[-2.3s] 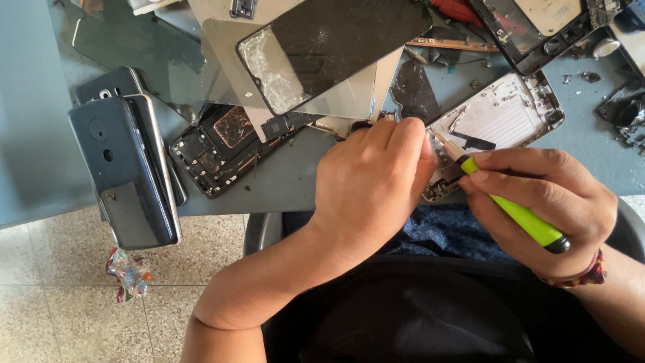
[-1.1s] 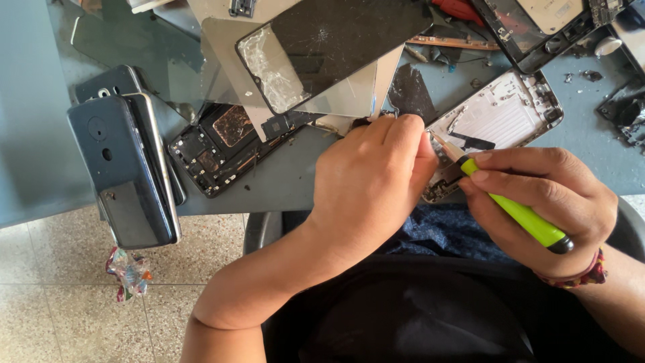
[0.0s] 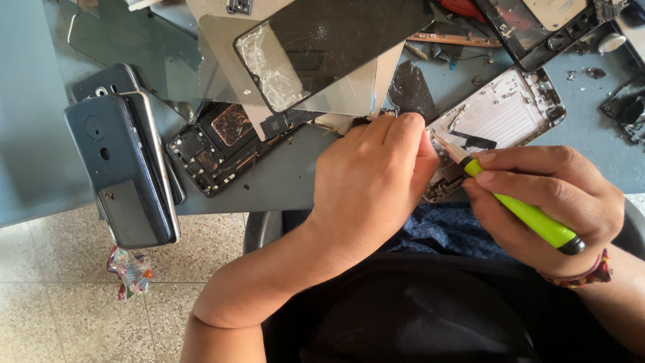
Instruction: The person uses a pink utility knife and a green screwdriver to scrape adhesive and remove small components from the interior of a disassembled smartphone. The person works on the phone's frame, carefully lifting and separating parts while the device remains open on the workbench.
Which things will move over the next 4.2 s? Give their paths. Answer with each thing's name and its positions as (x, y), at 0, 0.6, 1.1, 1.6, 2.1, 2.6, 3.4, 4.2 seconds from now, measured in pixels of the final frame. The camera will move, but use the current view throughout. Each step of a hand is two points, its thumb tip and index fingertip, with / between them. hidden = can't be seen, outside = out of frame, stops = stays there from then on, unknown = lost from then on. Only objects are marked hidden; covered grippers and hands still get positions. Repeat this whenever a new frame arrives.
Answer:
green-handled craft knife: (512, 199) (511, 199) (510, 199) (507, 200) (508, 200) (505, 200) (514, 205) (626, 192)
left hand: (425, 135)/(410, 144) (415, 147)/(412, 135) (414, 148)/(410, 142) (414, 147)/(410, 141) (413, 150)/(402, 152) (418, 146)/(406, 148) (425, 134)/(405, 148) (422, 147)/(409, 149)
right hand: (470, 180)/(473, 187) (470, 182)/(470, 192) (472, 183)/(470, 191) (467, 186)/(465, 195) (469, 183)/(475, 177) (469, 186)/(467, 195) (470, 186)/(479, 178) (575, 209)/(578, 202)

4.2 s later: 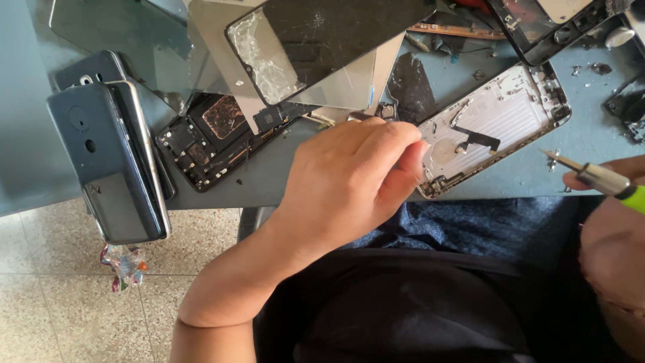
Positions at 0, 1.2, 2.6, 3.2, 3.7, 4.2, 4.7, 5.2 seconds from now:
green-handled craft knife: (623, 190) (520, 176) (587, 227) (494, 211) (505, 217) (498, 212) (501, 221) (495, 215)
left hand: (421, 143)/(407, 145) (417, 147)/(428, 131) (426, 165)/(415, 149) (426, 169)/(417, 148) (421, 199)/(412, 156) (422, 198)/(413, 156) (404, 189)/(412, 151) (432, 200)/(415, 153)
right hand: (571, 206)/(575, 200) (483, 163)/(496, 137) (540, 212)/(563, 189) (467, 202)/(479, 175) (468, 203)/(487, 187) (471, 206)/(479, 188) (471, 206)/(480, 203) (466, 201)/(470, 193)

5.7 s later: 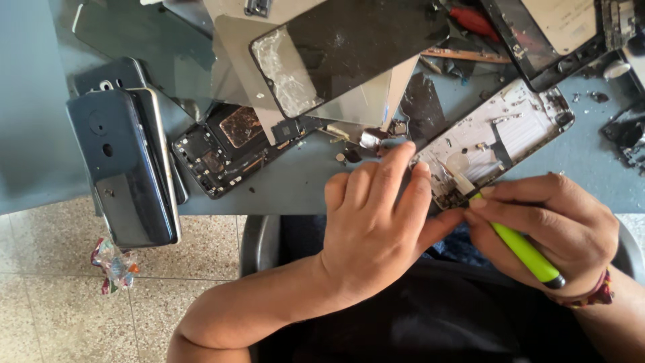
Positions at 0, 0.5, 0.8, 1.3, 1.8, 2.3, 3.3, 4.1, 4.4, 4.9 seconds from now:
green-handled craft knife: (503, 229) (506, 233) (509, 234) (501, 228) (503, 228) (502, 228) (498, 220) stops

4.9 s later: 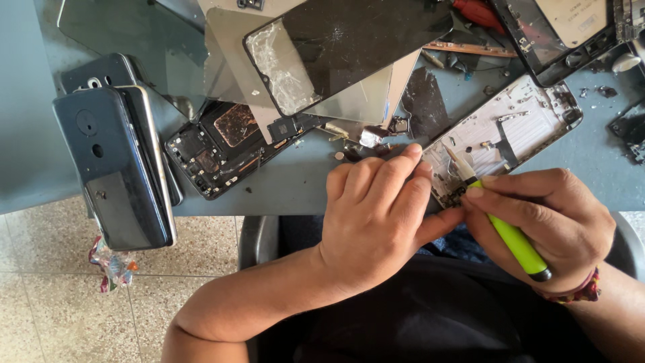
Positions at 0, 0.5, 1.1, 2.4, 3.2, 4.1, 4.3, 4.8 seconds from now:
green-handled craft knife: (498, 216) (498, 217) (502, 218) (498, 222) (523, 227) (506, 215) (501, 216) (506, 213)
right hand: (466, 205)/(475, 191) (466, 210)/(475, 196) (469, 207)/(478, 192) (469, 209)/(471, 199) (488, 216)/(511, 209) (471, 211)/(487, 195) (466, 210)/(482, 198) (469, 206)/(489, 190)

